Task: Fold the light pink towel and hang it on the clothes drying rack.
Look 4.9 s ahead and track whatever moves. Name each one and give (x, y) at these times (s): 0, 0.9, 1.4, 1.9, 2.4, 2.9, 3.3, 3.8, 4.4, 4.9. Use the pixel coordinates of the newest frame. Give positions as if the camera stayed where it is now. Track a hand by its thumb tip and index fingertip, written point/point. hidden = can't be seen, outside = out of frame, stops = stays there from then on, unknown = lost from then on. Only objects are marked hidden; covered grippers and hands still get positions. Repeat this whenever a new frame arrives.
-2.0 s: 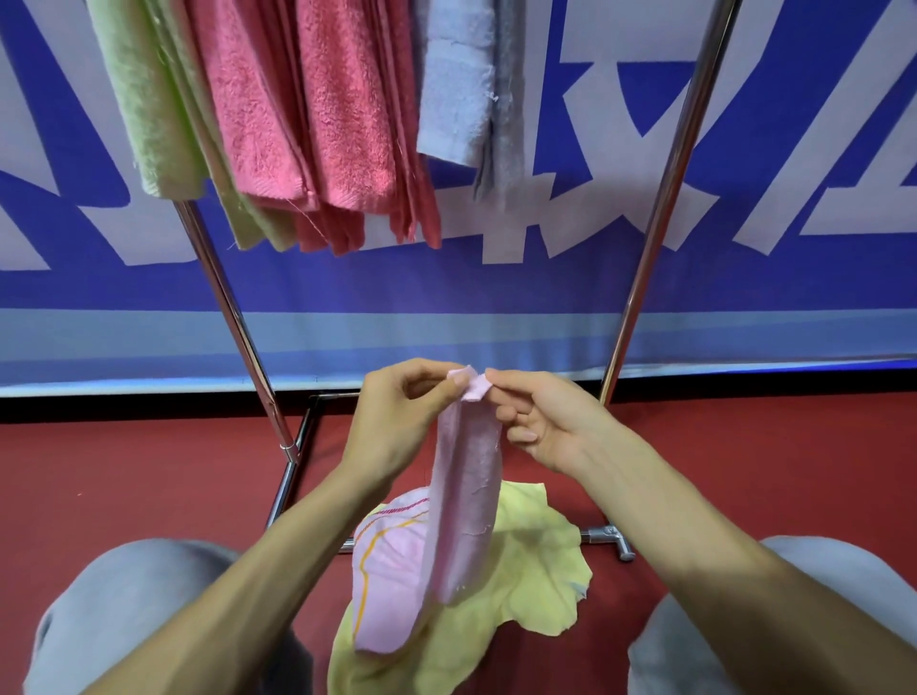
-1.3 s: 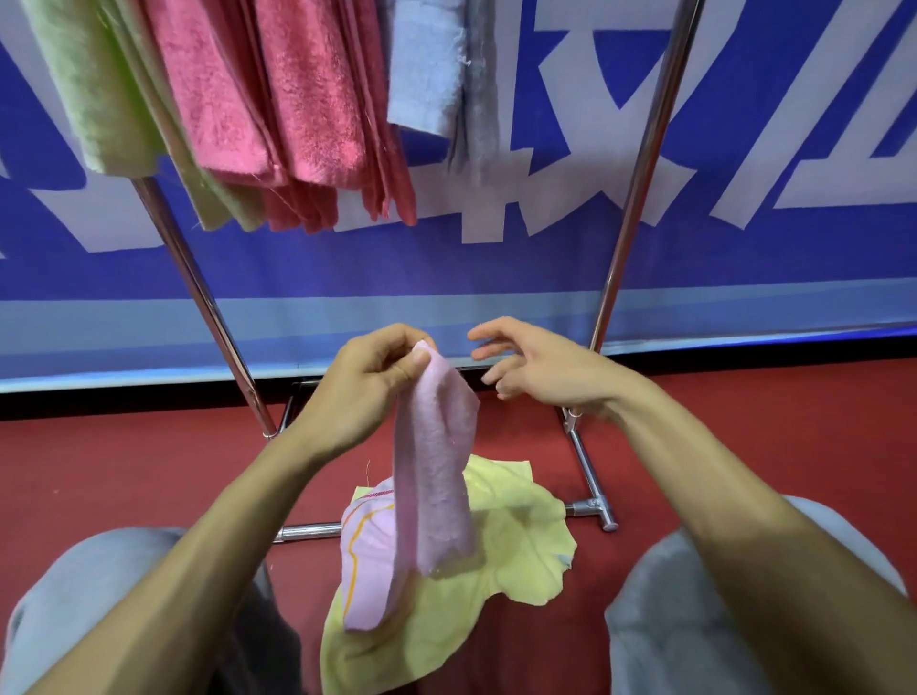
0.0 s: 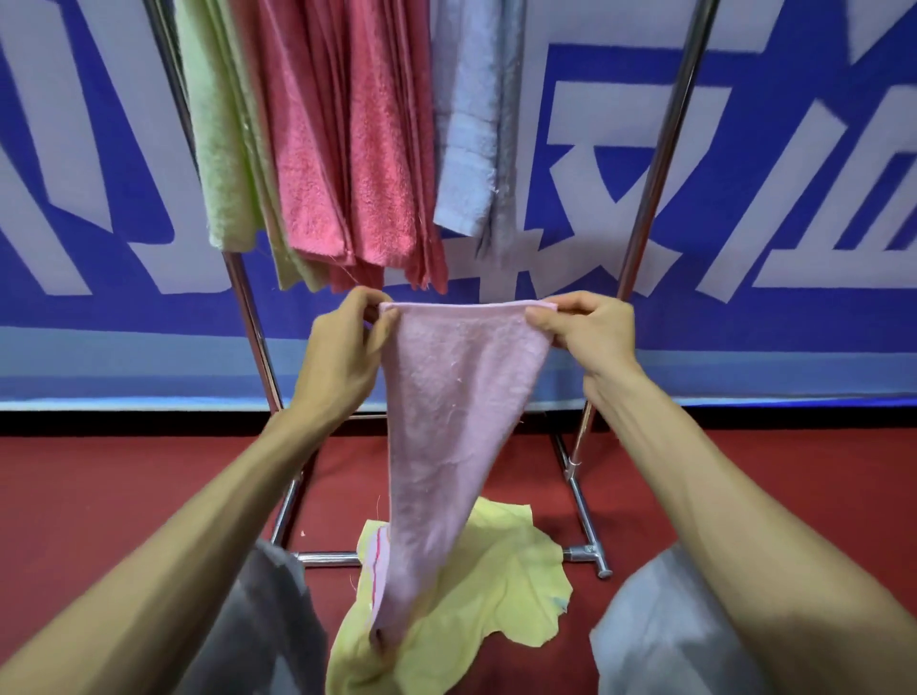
light pink striped towel: (447, 437) (473, 323) (462, 380) (469, 457) (468, 466) (458, 490) (459, 490) (465, 484) (470, 466) (445, 469)
left hand: (392, 306)/(389, 310) outside (357, 111)/(365, 111) (411, 350)/(420, 352) (413, 371)/(422, 370) (450, 391)/(445, 385) (457, 418)/(455, 377) (436, 432)/(450, 385) (459, 388)/(463, 376) (432, 356)/(434, 364)
right hand: (524, 316)/(536, 307) (600, 7)/(593, 5) (554, 127)/(550, 123) (522, 337)/(520, 335) (519, 363)/(515, 357) (469, 389)/(458, 391) (473, 379)/(459, 381) (478, 377)/(470, 369) (499, 361)/(487, 356) (464, 370)/(461, 369)

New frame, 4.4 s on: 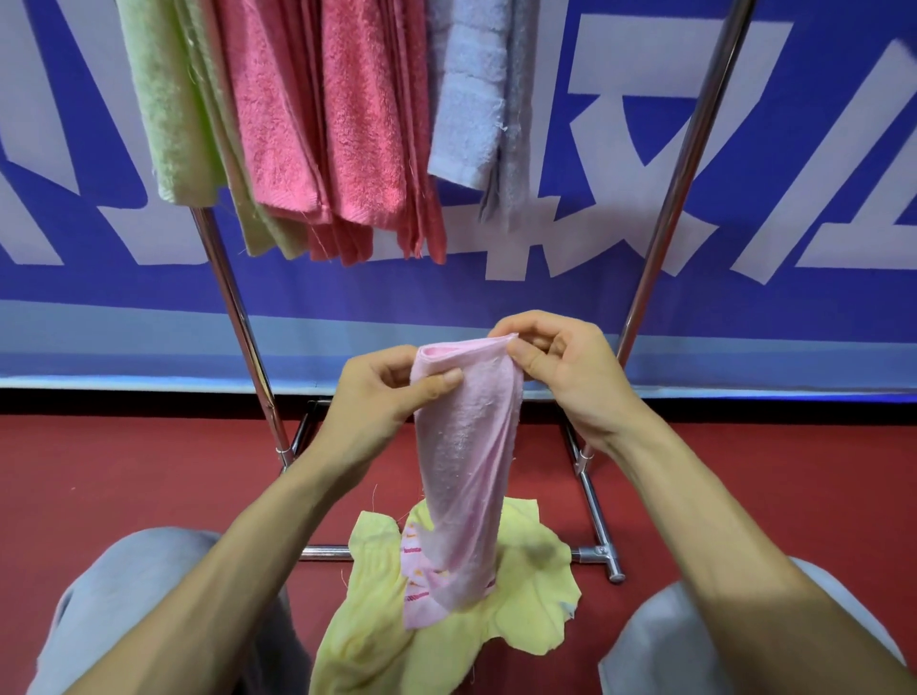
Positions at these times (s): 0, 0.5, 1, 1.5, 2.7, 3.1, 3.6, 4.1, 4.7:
light pink striped towel: (466, 473) (436, 474) (419, 469) (454, 390) (441, 316) (438, 329) (467, 361) (506, 376) (517, 340)
left hand: (455, 378)/(459, 363) (422, 338)/(425, 348) (367, 323)/(382, 334) (373, 104)/(391, 120) outside outside (449, 96)/(463, 135) outside outside
right hand: (504, 346)/(489, 340) (462, 356)/(459, 355) (446, 393)/(448, 405) (487, 229)/(471, 240) (446, 2)/(483, 63) outside outside outside/(557, 97) outside

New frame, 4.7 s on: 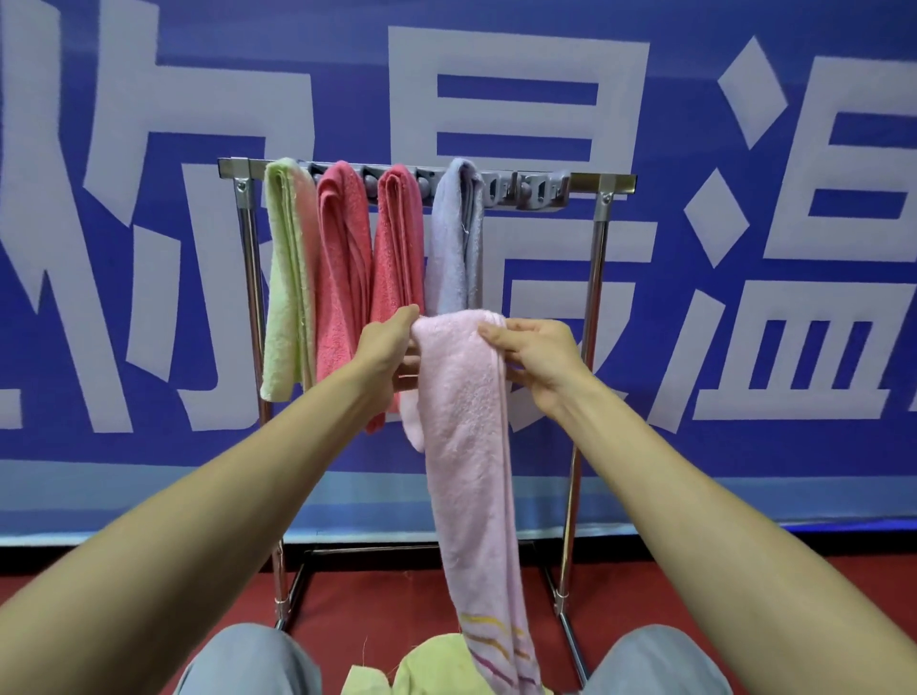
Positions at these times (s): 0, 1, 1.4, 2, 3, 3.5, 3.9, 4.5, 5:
light pink striped towel: (470, 480) (464, 484) (480, 483) (498, 485) (480, 408) (526, 430) (544, 383) (504, 310) (499, 331)
left hand: (422, 312)/(430, 331) (471, 335)/(464, 336) (441, 338)/(440, 356) (496, 348)/(507, 349) (521, 321)/(526, 309) (535, 335)/(548, 337) (537, 268)/(552, 273) (523, 179)/(523, 179) (496, 203)/(496, 215)
right hand: (478, 331)/(478, 332) (498, 360)/(493, 375) (476, 349)/(480, 351) (537, 348)/(543, 350) (539, 314)/(512, 330) (572, 237)/(569, 263) (584, 210)/(575, 217) (533, 161)/(533, 186) (516, 199)/(526, 221)

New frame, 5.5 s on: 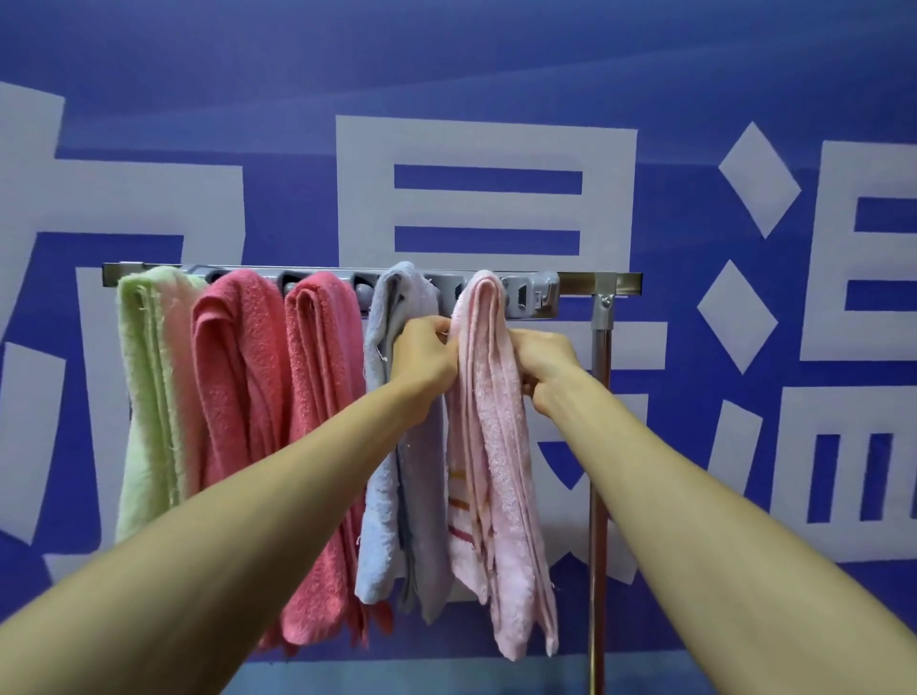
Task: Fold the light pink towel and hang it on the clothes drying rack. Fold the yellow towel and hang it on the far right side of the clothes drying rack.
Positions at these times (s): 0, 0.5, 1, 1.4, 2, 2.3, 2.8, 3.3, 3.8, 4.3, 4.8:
light pink striped towel: (496, 459) (477, 558) stops
left hand: (460, 327)/(467, 343) (426, 488)/(453, 466) outside outside outside outside outside outside outside outside outside
right hand: (485, 334)/(487, 342) (542, 425)/(533, 423) outside outside outside outside outside outside outside outside outside

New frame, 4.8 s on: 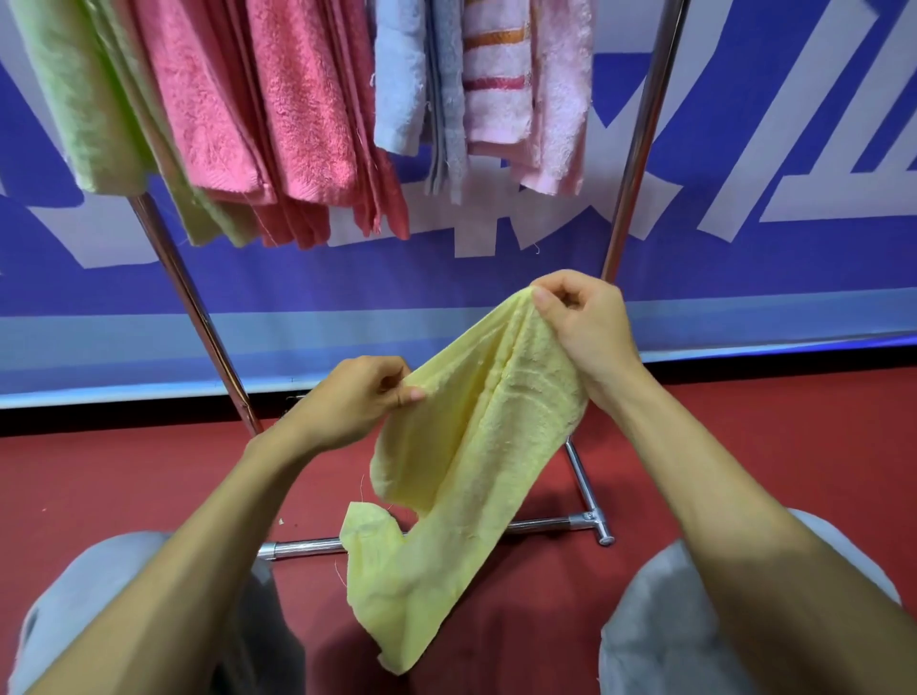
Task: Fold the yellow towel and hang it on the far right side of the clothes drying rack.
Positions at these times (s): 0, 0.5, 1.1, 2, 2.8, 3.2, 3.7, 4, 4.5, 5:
yellow towel: (466, 473) (493, 502) (488, 471) (401, 473) (413, 511) (415, 512) (450, 517) (450, 505) (458, 483) (440, 486)
left hand: (427, 391)/(411, 402) (438, 391)/(437, 376) (441, 408)/(429, 426) (323, 328)/(331, 331) (394, 358)/(405, 367) (399, 365)/(407, 370) (424, 405)/(428, 371) (444, 413)/(434, 406) (398, 373)/(391, 378) (381, 379)/(374, 353)
right hand: (535, 292)/(524, 295) (532, 305)/(520, 310) (524, 292)/(517, 295) (503, 392)/(506, 399) (425, 368)/(421, 384) (439, 403)/(423, 390) (475, 372)/(462, 372) (481, 347)/(472, 352) (525, 325)/(517, 325) (510, 324)/(507, 317)

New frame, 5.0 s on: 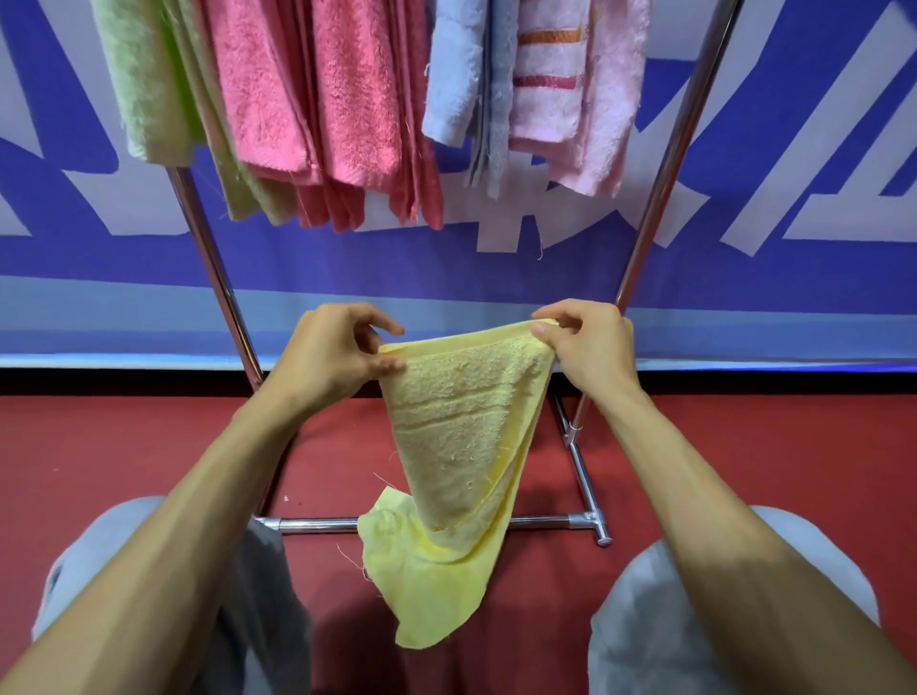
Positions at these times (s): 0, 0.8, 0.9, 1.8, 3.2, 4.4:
yellow towel: (458, 473) (457, 332) (467, 280) (455, 226) (485, 292) (549, 178)
left hand: (407, 364)/(402, 339) outside outside outside outside outside
right hand: (536, 321)/(533, 313) outside outside outside outside outside

